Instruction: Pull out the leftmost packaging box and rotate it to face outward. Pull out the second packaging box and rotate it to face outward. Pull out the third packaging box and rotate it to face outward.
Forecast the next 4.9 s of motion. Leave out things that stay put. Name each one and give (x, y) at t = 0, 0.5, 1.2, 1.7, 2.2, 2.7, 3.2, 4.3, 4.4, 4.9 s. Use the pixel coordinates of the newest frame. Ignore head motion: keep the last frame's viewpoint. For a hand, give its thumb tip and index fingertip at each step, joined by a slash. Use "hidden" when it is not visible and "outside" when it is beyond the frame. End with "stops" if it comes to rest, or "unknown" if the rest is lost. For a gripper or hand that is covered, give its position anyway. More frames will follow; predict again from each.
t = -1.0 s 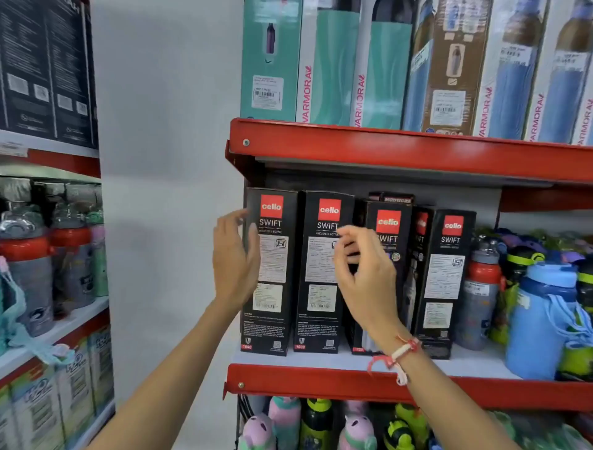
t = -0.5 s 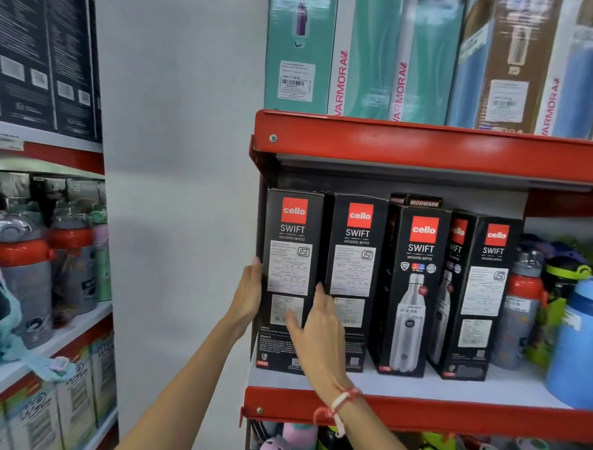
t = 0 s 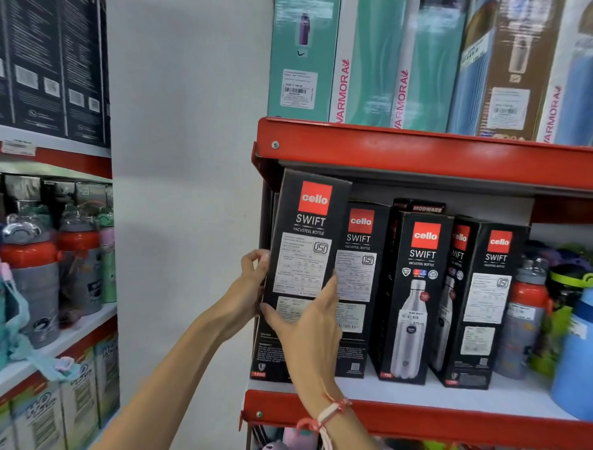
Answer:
black Cello Swift bottle box: (299, 276) (308, 297) (290, 283) stops
black Cello Swift bottle box: (356, 289) (356, 289) (356, 289) (353, 286) (398, 296) (374, 288) (360, 291) stops
smaller black Cello Swift bottle box: (480, 303) (480, 303) (480, 303) (480, 303) (480, 303) (480, 303) (480, 303) (534, 313) (527, 307) (477, 304)
left hand: (267, 252)/(272, 257) (289, 313)/(269, 267) (292, 294)/(266, 251) (292, 294)/(269, 262) (367, 311)/(346, 274) (373, 303)/(344, 255) (352, 301)/(327, 265) (540, 342)/(505, 269) (530, 336)/(500, 266) (470, 322)/(446, 272)
right hand: (259, 303)/(333, 265) (300, 331)/(335, 259) (300, 285)/(324, 246) (317, 298)/(383, 272) (379, 330)/(447, 260) (385, 304)/(397, 241) (380, 297)/(391, 257) (583, 334)/(569, 276) (558, 324)/(544, 277) (485, 308)/(480, 274)

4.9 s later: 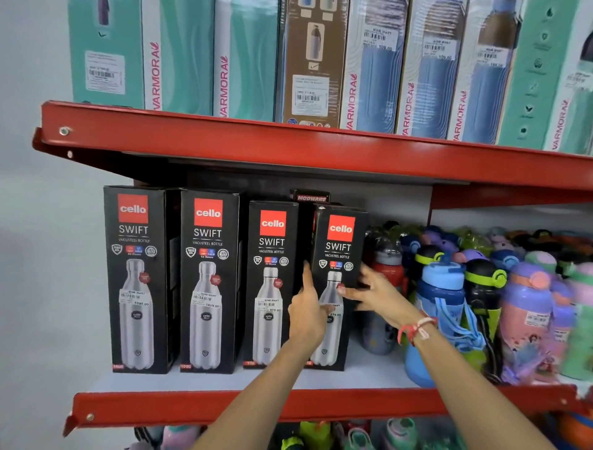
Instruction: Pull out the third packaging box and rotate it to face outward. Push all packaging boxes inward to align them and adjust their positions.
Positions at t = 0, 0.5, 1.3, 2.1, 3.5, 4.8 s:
black Cello Swift bottle box: (140, 280) (140, 280) (128, 286) stops
left hand: (324, 305)/(304, 258) (261, 322)/(266, 296) (90, 352)/(88, 309) (195, 352)/(170, 316) (272, 345)/(246, 325) (340, 348)/(305, 323)
right hand: (335, 290)/(341, 258) (307, 299)/(311, 279) (139, 358)/(169, 310) (218, 358)/(236, 322) (284, 359)/(293, 334) (346, 344)/(361, 312)

